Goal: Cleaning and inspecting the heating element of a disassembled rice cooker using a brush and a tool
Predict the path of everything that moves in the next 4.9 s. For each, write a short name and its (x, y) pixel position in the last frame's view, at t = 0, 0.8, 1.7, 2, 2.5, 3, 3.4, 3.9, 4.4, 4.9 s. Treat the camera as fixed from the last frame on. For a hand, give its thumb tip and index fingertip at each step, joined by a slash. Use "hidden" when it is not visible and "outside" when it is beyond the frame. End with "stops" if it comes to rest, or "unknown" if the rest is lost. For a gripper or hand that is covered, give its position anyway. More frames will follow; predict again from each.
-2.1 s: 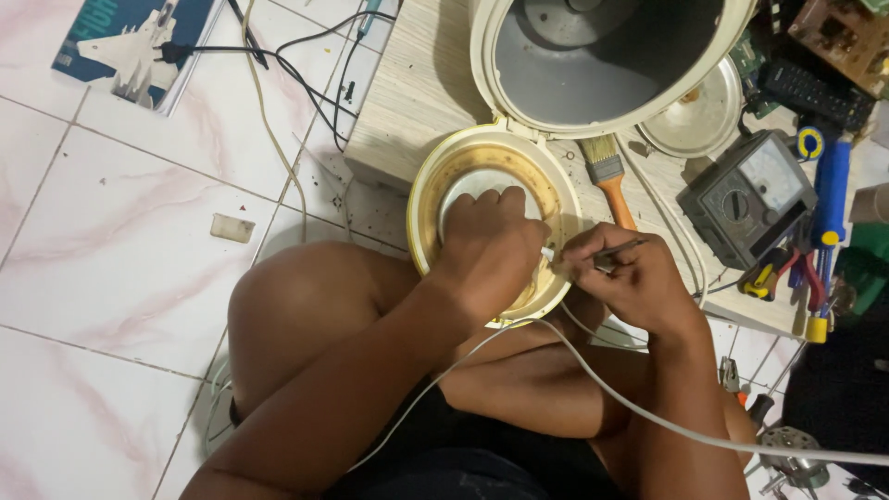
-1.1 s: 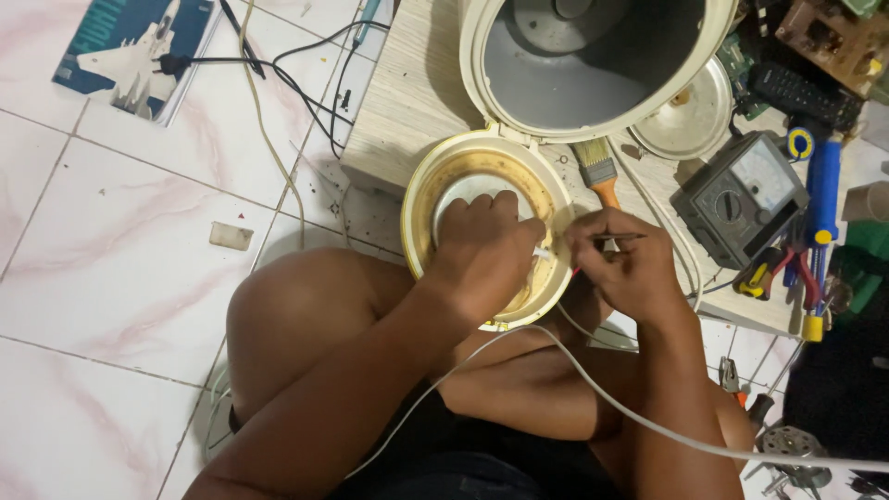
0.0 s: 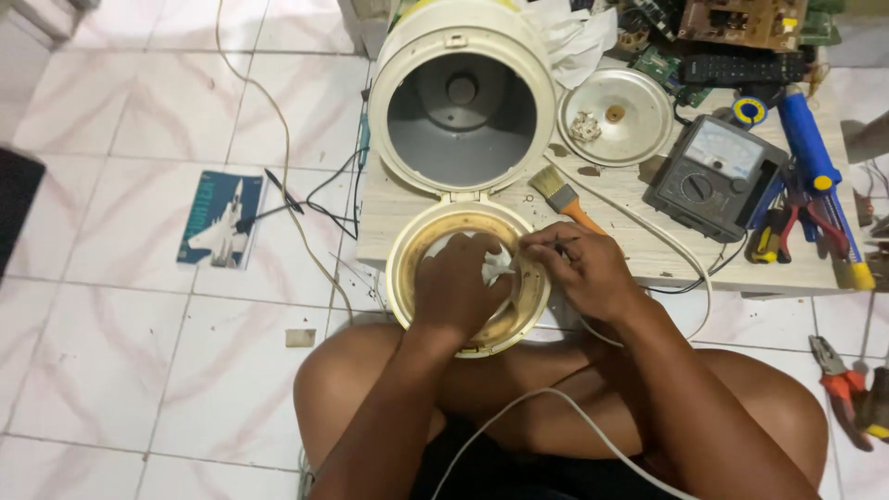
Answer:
thin metal pick tool: (553, 244) (569, 236) (600, 259) (580, 234) (540, 227) (543, 225) (543, 233) (527, 235) stops
left hand: (509, 277)/(498, 250) (502, 254)/(501, 249) (512, 270)/(492, 245) (509, 273)/(495, 245) (506, 267)/(502, 247) (498, 268)/(493, 247) (498, 274)/(495, 256) stops
right hand: (528, 246)/(524, 239) (553, 229)/(542, 224) (576, 262)/(569, 244) (566, 239)/(558, 222) (540, 232)/(537, 220) (538, 232)/(533, 223) (534, 243)/(532, 236) (511, 239)/(506, 231) (513, 242)/(521, 240) (518, 237)/(523, 236)

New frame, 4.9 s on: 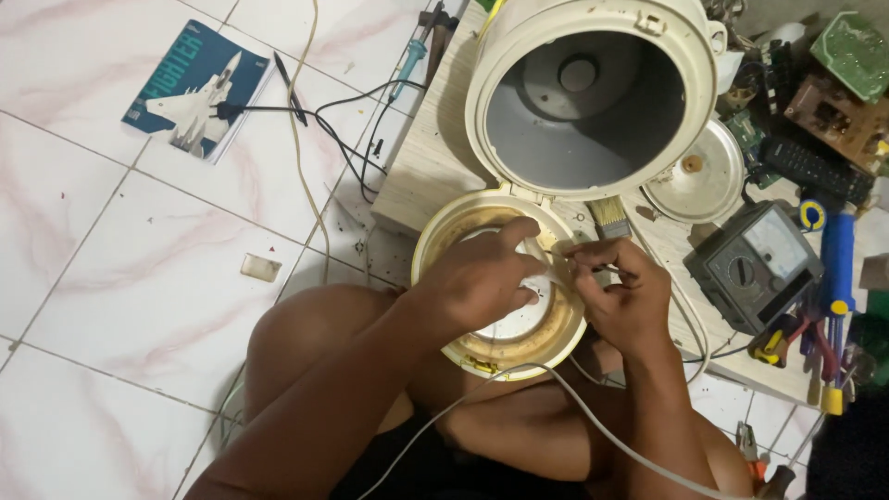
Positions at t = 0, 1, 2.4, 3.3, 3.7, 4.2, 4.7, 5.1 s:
thin metal pick tool: (594, 265) (591, 262) (622, 291) (615, 278) (614, 279) (616, 281) (611, 259) (611, 252)
small white tissue wad: (531, 283) (532, 285) (532, 285) (535, 289) (535, 293) (538, 294) (539, 303) (538, 304)
left hand: (532, 298)/(538, 276) (532, 301)/(536, 281) (528, 300)/(545, 274) (532, 301)/(546, 274) (530, 301)/(540, 289) (531, 304)/(540, 287) (528, 306)/(539, 303) (530, 308)/(539, 303)
right hand: (576, 262)/(583, 264) (576, 256)/(576, 252) (590, 287)/(602, 285) (587, 276)/(594, 275) (588, 273)/(595, 274) (596, 280)/(601, 277) (599, 261)/(598, 269) (600, 252)/(598, 244)

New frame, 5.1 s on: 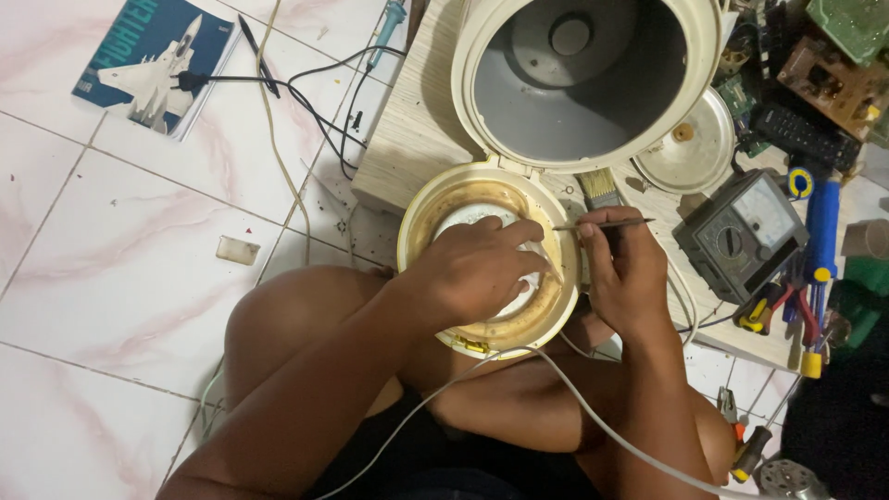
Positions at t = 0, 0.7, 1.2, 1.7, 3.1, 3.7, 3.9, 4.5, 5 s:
thin metal pick tool: (603, 225) (605, 223) (608, 230) (604, 236) (602, 246) (607, 237) (606, 236) (598, 236) (601, 225)
left hand: (521, 285)/(530, 279) (524, 289)/(533, 279) (525, 292)/(529, 278) (526, 291)/(537, 274) (531, 302)/(538, 284) stops
right hand: (592, 225)/(590, 217) (593, 222)/(588, 219) (594, 234)/(591, 226) (584, 243)/(581, 233) (584, 253)/(577, 241) (585, 241)/(581, 235) (585, 237)/(583, 228) (576, 237)/(572, 230) (584, 226)/(580, 219)

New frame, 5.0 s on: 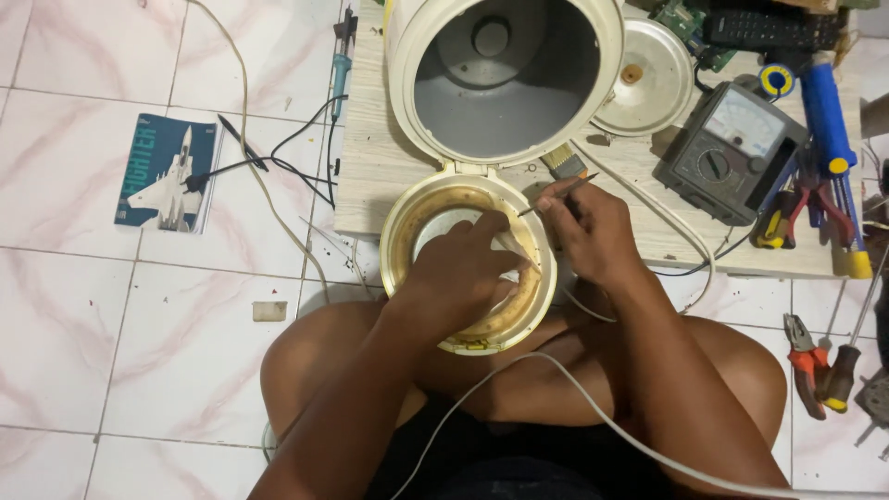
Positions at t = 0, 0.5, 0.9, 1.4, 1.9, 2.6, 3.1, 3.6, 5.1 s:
orange-handled paintbrush: (572, 169) (572, 169) (572, 169) (572, 169) (572, 169) (572, 169) (572, 169) (580, 183) (522, 200)
thin metal pick tool: (557, 194) (554, 193) (553, 194) (558, 202) (564, 215) (564, 211) (661, 154) (582, 174) (582, 174)
right hand: (544, 199)/(540, 194) (542, 196)/(536, 192) (543, 196)/(539, 192) (547, 207)/(542, 205) (551, 224)/(552, 226) (536, 215)/(553, 224) (639, 173)/(660, 166) (589, 223)/(608, 212) (529, 216)/(532, 209)

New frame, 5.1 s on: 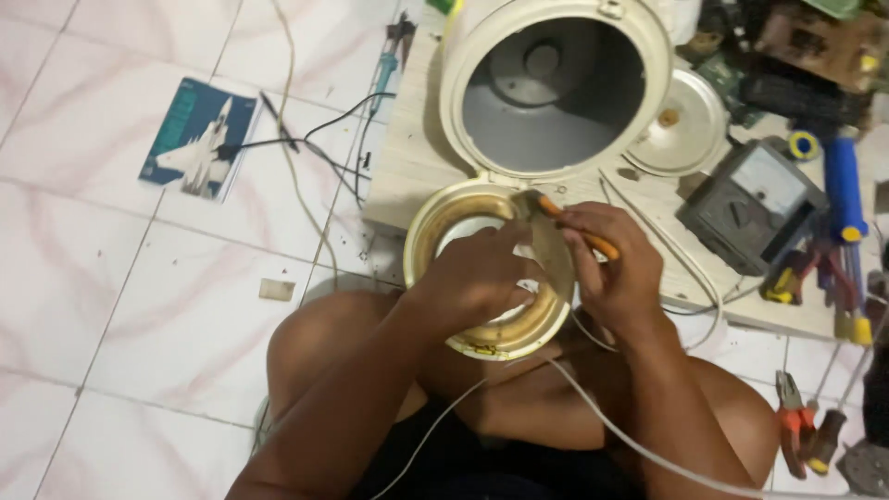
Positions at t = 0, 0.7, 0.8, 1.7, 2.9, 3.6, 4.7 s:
orange-handled paintbrush: (556, 214) (611, 249) (605, 267) (595, 257) (614, 252) (573, 290) (619, 269)
left hand: (532, 302)/(535, 285) (528, 295)/(537, 282) (528, 297)/(538, 280) (535, 301)/(541, 267) (515, 268)/(533, 262) (537, 288)/(526, 263) (536, 285)/(531, 270)
right hand: (562, 229)/(566, 223) (618, 240)/(615, 241) (617, 254)/(612, 257) (604, 239)/(609, 244) (616, 223)/(614, 228) (574, 271)/(570, 272) (663, 275)/(662, 274)

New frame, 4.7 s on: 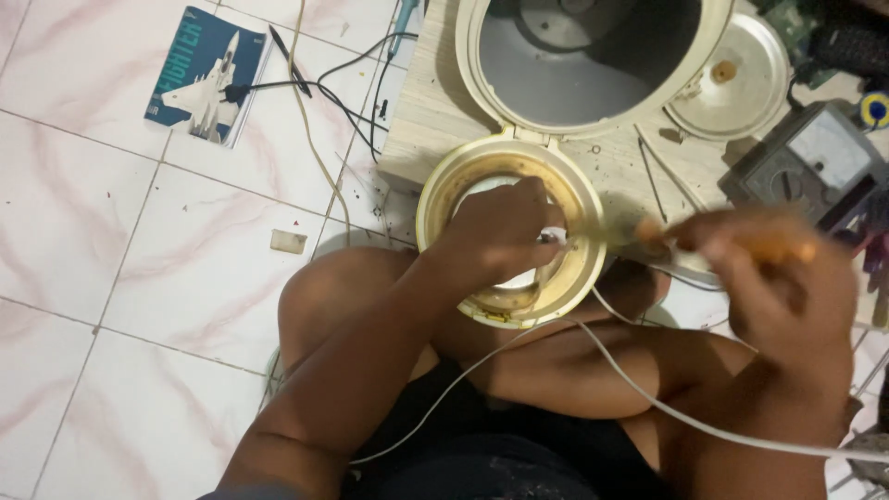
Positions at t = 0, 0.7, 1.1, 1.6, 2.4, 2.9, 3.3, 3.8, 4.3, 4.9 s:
orange-handled paintbrush: (681, 236) (629, 203) (603, 169) (572, 182) (582, 164) (603, 189) (575, 175) (571, 169) (540, 172) (544, 176)
left hand: (563, 251)/(558, 234) (553, 259)/(543, 232) (556, 262)/(579, 219) (586, 248)/(565, 206) (510, 201)/(522, 139) (504, 197)/(507, 177) (499, 213)/(500, 194) (503, 220)/(509, 200) (520, 241)/(508, 206) (517, 252)/(503, 200)
right hand: (715, 248)/(712, 248) (639, 211)/(634, 202) (614, 174)/(615, 167) (571, 191)/(573, 180) (594, 172)/(597, 154) (619, 191)/(624, 172) (578, 183)/(582, 168) (569, 182)/(573, 168) (542, 186)/(544, 172) (561, 197)/(549, 177)

